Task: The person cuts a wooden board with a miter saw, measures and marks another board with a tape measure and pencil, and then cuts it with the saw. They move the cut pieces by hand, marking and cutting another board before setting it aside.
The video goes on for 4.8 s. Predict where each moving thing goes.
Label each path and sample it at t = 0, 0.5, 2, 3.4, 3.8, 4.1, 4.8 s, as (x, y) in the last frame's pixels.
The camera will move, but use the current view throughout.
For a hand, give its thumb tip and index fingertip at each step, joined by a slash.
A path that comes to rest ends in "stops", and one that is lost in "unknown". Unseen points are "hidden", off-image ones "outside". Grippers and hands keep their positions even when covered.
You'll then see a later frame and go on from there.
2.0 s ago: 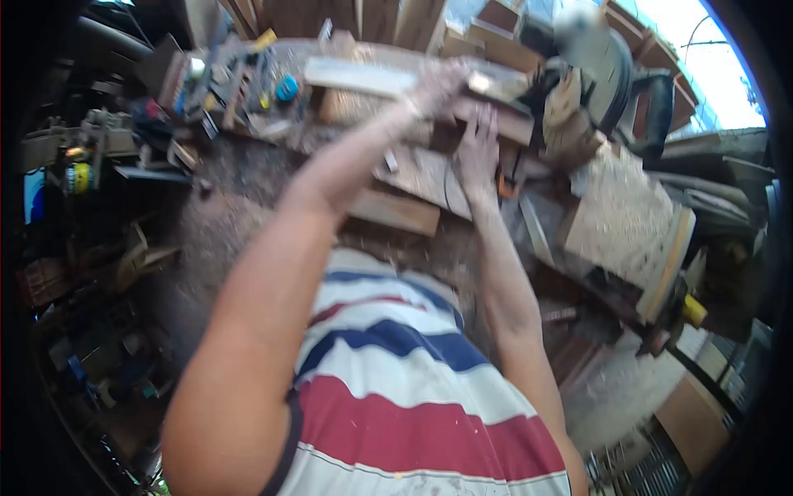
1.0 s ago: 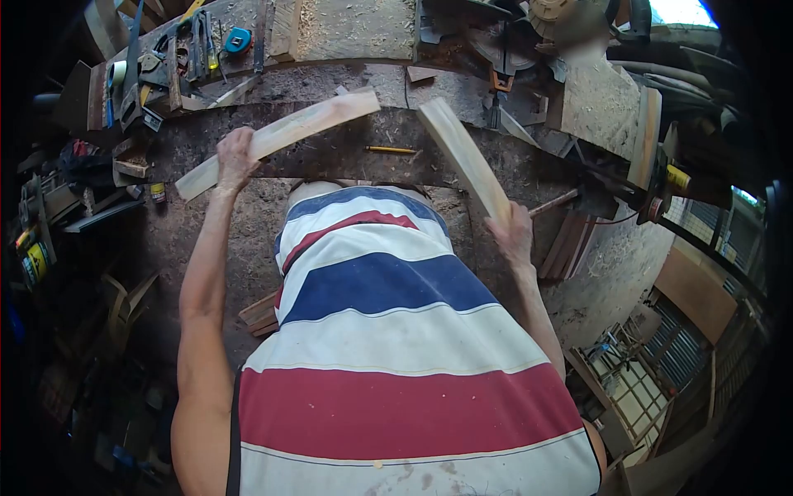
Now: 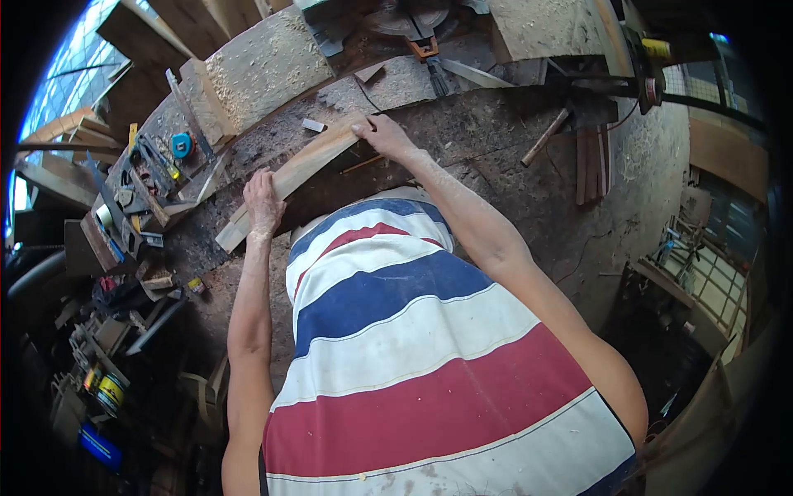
long pale wooden board: (290, 181) (295, 173) (285, 185) (267, 199) (267, 196) (275, 191) (280, 180)
shorter pale wooden board: (310, 159) (321, 153) (300, 171) (292, 175) (292, 177) (298, 173) (330, 198)
yellow pencil: (362, 164) (362, 164) (351, 169) (194, 218) (250, 136) (238, 89) (229, 100)
left hand: (281, 199)/(272, 172) (288, 195)/(283, 167) (269, 203)/(265, 187) (265, 188)/(264, 185) (269, 196)/(264, 181) (276, 199)/(265, 177) (317, 224)/(299, 204)
right hand: (354, 129)/(366, 121) (360, 127)/(365, 124) (369, 172)/(374, 171) (209, 217)/(211, 211) (249, 139)/(264, 137) (232, 97)/(256, 97) (306, 180)/(281, 158)

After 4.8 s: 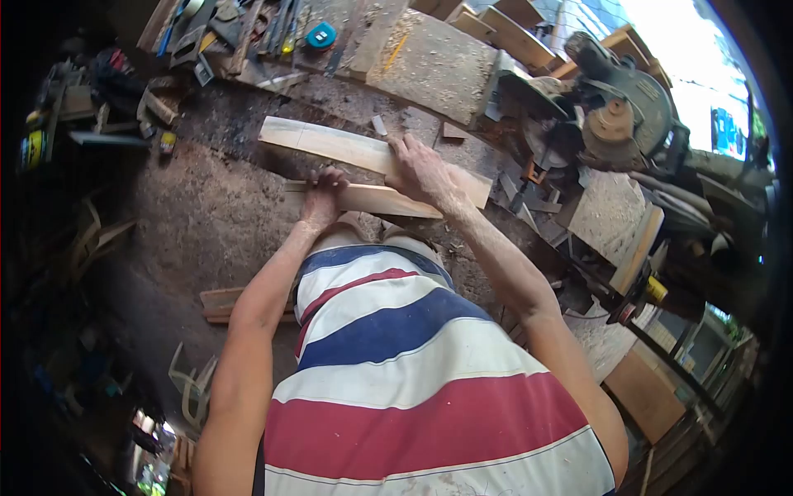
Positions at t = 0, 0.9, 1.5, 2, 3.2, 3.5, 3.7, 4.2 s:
long pale wooden board: (375, 155) (478, 162) (521, 118) (514, 99) (504, 90) stops
shorter pale wooden board: (365, 198) (387, 191) stops
miter saw head with black handle: (626, 118) (626, 118) (626, 118) (626, 118) (610, 140) stops
left hand: (340, 208)/(345, 180) (469, 185)/(471, 155) (493, 114)/(502, 81) (492, 99)/(495, 71) stops
right hand: (393, 177)/(395, 142) (550, 202)/(547, 195) (584, 161)/(576, 162) (641, 170)/(628, 166) (663, 162)/(655, 163) (661, 163)/(654, 164) (661, 163)/(654, 165) (675, 166)/(658, 151)

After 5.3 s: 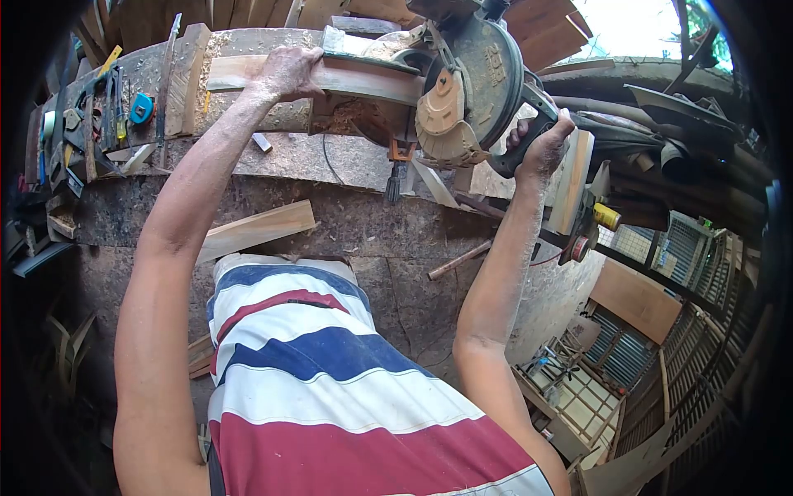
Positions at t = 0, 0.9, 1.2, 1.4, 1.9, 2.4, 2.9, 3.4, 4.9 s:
miter saw head with black handle: (468, 92) (465, 94) (465, 95) (464, 95) (468, 94) (461, 100) (460, 101) (459, 103) (464, 114)
right hand: (572, 114)/(536, 96) (565, 122)/(534, 101) (561, 125)/(533, 103) (560, 128)/(532, 104) (567, 117)/(535, 100) (555, 132)/(530, 106) (552, 136)/(525, 113) (550, 138)/(522, 112) (543, 142)/(504, 139)

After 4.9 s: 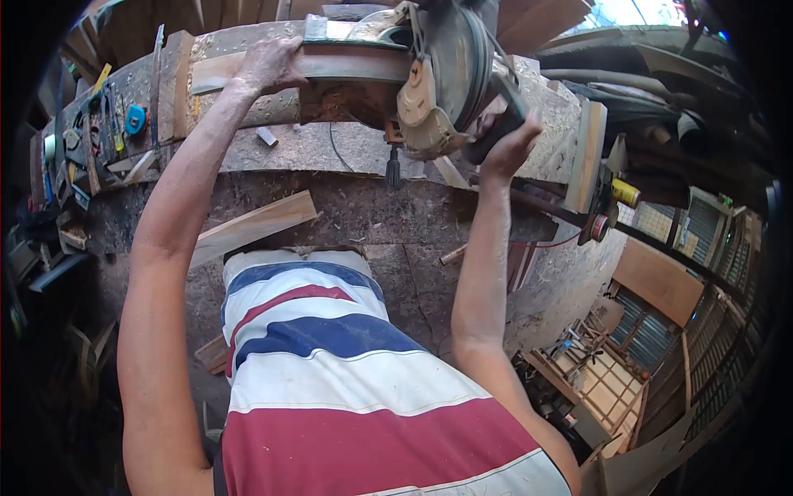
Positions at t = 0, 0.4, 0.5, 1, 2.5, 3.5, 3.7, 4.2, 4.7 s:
long pale wooden board: (312, 62) (296, 125) (282, 168) (237, 280) (192, 305) (589, 179) (589, 157) (586, 138) (564, 179)
miter saw head with black handle: (446, 84) (494, 56) (472, 43) (461, 21) stops
left hand: (303, 79)/(296, 45) (284, 137)/(264, 116) (269, 186)/(245, 171) (245, 294)/(223, 299) (212, 299)/(191, 286) (221, 254)/(214, 257) (216, 299)/(212, 300) (242, 298)/(235, 296) (274, 339)/(278, 343)
right hand: (543, 110)/(501, 110) (620, 30)/(595, 26) (563, 49)/(550, 48) (448, 98)/(467, 77) (248, 256)/(216, 237) (551, 186)/(568, 179) (560, 166)/(572, 158) (560, 150)/(560, 153) (409, 269)/(417, 268)

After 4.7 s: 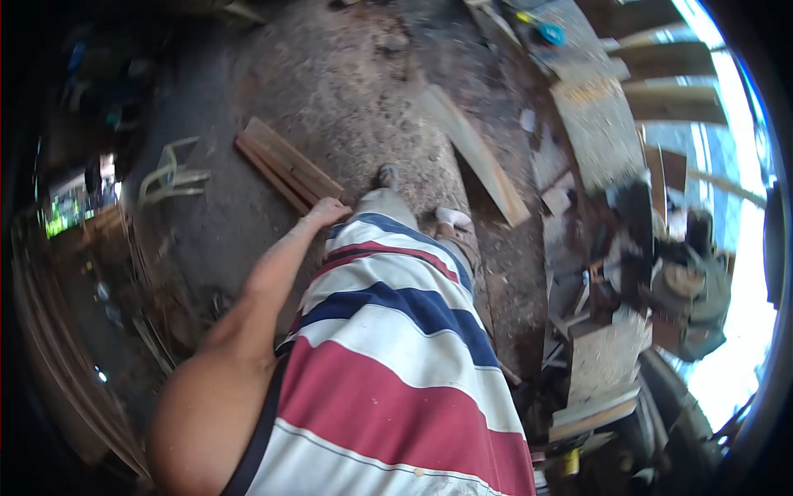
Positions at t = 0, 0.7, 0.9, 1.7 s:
left hand: (352, 210)/(344, 214) (298, 251)/(302, 256) (300, 268)/(302, 273) (328, 228)/(329, 229)
right hand: (465, 322)/(465, 328) (439, 226)/(445, 231) (410, 216)/(415, 216) (343, 183)/(348, 193)

